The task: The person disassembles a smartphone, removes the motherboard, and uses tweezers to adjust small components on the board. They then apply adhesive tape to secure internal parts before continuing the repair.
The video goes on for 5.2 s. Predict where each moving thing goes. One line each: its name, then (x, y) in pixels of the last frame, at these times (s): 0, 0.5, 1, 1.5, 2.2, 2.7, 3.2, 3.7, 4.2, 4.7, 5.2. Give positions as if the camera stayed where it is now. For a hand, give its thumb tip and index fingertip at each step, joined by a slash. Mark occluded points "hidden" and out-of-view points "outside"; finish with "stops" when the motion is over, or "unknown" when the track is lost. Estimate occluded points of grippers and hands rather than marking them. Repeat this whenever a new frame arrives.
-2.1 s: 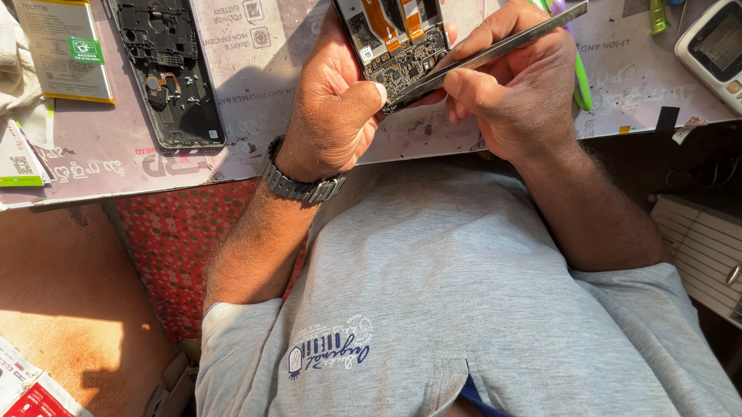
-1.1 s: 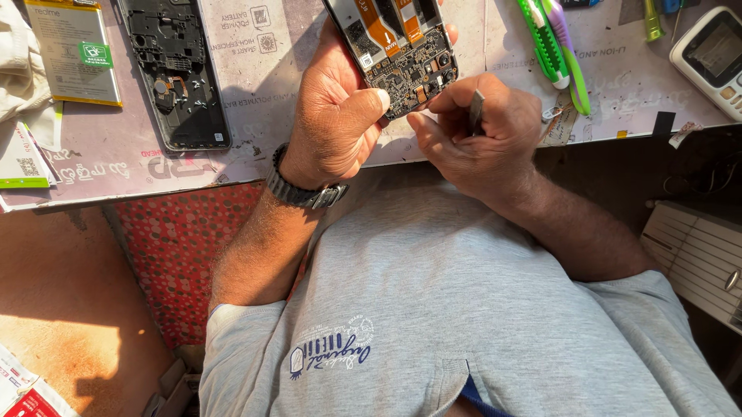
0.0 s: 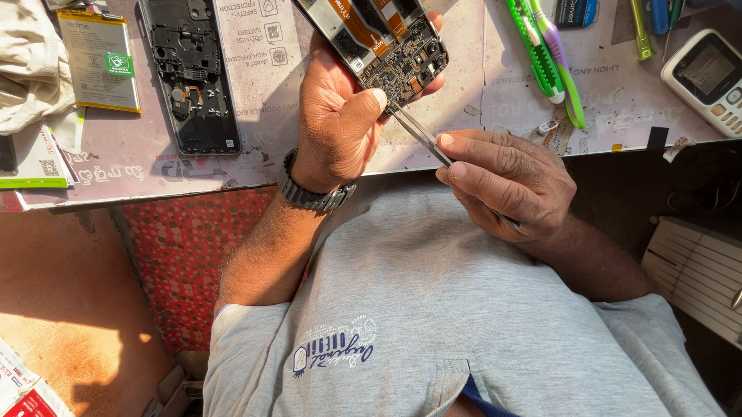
metal tweezers: (454, 168) (453, 165) (454, 164) (454, 163) (456, 162) (456, 161) (510, 170) (440, 145) (423, 159) (436, 169) (434, 171)
right hand: (436, 172)/(452, 164) (433, 169)/(447, 159) (437, 166)/(451, 158) (436, 169)/(453, 157) (438, 168)/(455, 159) (439, 168)/(456, 158) (504, 165)/(500, 153) (408, 146)/(402, 101) (402, 144)/(396, 104) (408, 144)/(409, 117) (405, 151)/(407, 117)

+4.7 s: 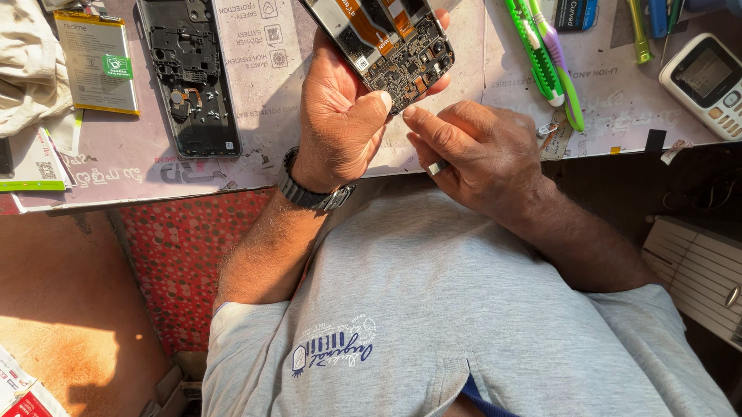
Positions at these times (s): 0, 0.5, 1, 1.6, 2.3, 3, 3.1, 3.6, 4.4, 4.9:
opened smartphone with exposed motherboard: (371, 22) (371, 18) (367, 17) (394, 7) (395, 110) (384, 79) (381, 74) (381, 81) (378, 72) (378, 74)
metal tweezers: (437, 167) (435, 169) (480, 142) (540, 57) outside (533, 60) (522, 65) (537, 32) (520, 44) (516, 52)
left hand: (385, 96)/outside (389, 88)/outside (387, 97)/outside (431, 128)/(423, 82) (427, 100)/(435, 41) (411, 61)/(384, 11) (411, 59)/(380, 9) (414, 59)/(379, 28) (412, 48)/(371, 12) (412, 51)/(369, 12)
right hand: (409, 142)/(411, 115) (405, 148)/(408, 114) (437, 124)/(467, 97) (483, 41)/(481, 30) (434, 43)/(433, 37) (588, 33)/(523, 60) (518, 74)/(511, 67) (510, 51)/(518, 23) (486, 53)/(498, 30) (480, 57)/(494, 30)

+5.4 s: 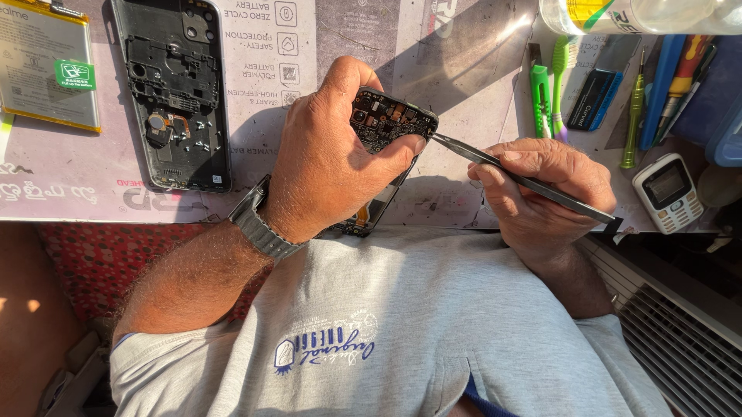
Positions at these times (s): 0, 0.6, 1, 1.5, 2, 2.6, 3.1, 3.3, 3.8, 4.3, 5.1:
metal tweezers: (523, 180) (522, 178) (521, 178) (523, 175) (523, 176) (522, 179) (521, 184) (521, 184) (540, 192) (490, 131) (492, 131)
left hand: (419, 141)/(376, 92) (421, 141)/(380, 91) (420, 142)/(384, 100) (420, 142)/(391, 98) (420, 142)/(389, 105) (419, 138)/(381, 111) (419, 135)/(379, 117) (418, 133)/(376, 121) (411, 136)/(375, 123) (416, 134)/(382, 117) (416, 134)/(386, 117)
right hand: (485, 167)/(505, 149) (488, 164)/(505, 151) (486, 165)/(503, 149) (486, 158)/(506, 148) (486, 160)/(508, 149) (488, 157)/(505, 149) (480, 167)/(499, 154) (479, 166)/(498, 152) (516, 165)/(538, 149) (438, 164)/(453, 129) (437, 164)/(457, 145)

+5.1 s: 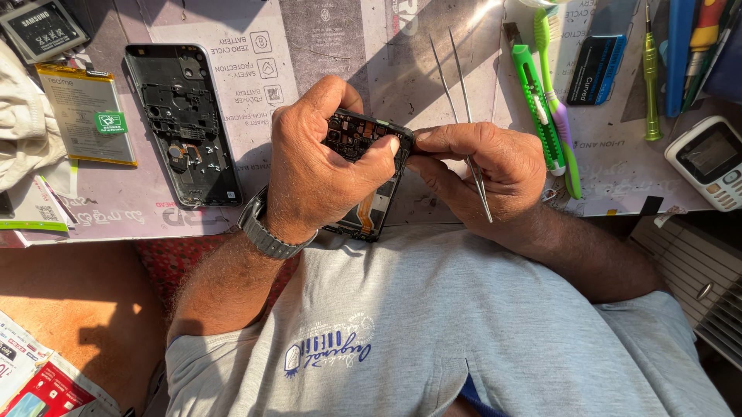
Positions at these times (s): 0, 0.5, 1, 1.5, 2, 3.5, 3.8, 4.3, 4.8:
opened smartphone with exposed motherboard: (362, 175) (359, 174) (357, 172) (356, 170) (359, 171) (368, 171) (368, 173) (366, 171) (383, 168)
metal tweezers: (466, 127) (470, 140) (480, 210) (443, 209) (450, 206) (477, 162) (477, 162) (486, 177) (524, 181)
left hand: (390, 138)/(357, 126) (387, 139)/(352, 132) (382, 128)/(351, 122) (386, 123)/(347, 121) (387, 122)/(351, 124) (388, 135)/(358, 127) (388, 133)/(362, 120) (397, 126)/(374, 120) (387, 109)/(375, 119)
right hand: (414, 166)/(429, 145) (462, 176)/(443, 130) (457, 203)/(469, 190) (420, 200)/(424, 186) (420, 197)/(429, 183) (405, 165)/(410, 116) (403, 166)/(408, 119) (471, 158)/(448, 123) (465, 178)/(488, 160)

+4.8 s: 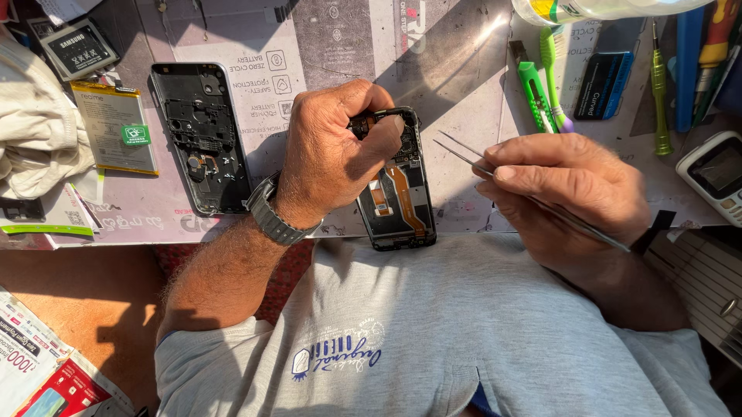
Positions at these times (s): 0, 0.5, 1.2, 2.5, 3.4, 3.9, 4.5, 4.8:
metal tweezers: (532, 195) (482, 199) (480, 196) (482, 195) (485, 196) stops
right hand: (473, 190)/(495, 173) (443, 180)/(467, 174) (444, 178)/(465, 174) (442, 173)/(470, 166) (446, 172)/(468, 167) stops

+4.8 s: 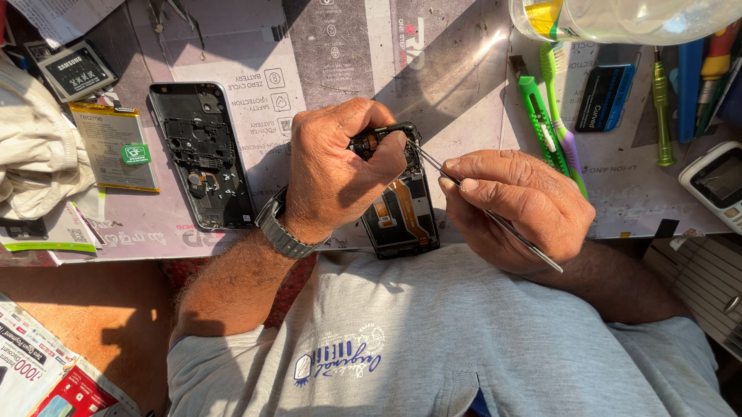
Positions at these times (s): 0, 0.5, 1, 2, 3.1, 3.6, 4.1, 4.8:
left hand: (401, 136)/(387, 139) (399, 137)/(388, 141) (398, 138)/(384, 142) (405, 136)/(387, 143) (413, 135)/(400, 135) (404, 133)/(408, 115) (408, 131)/(406, 123) (410, 132)/(405, 124)

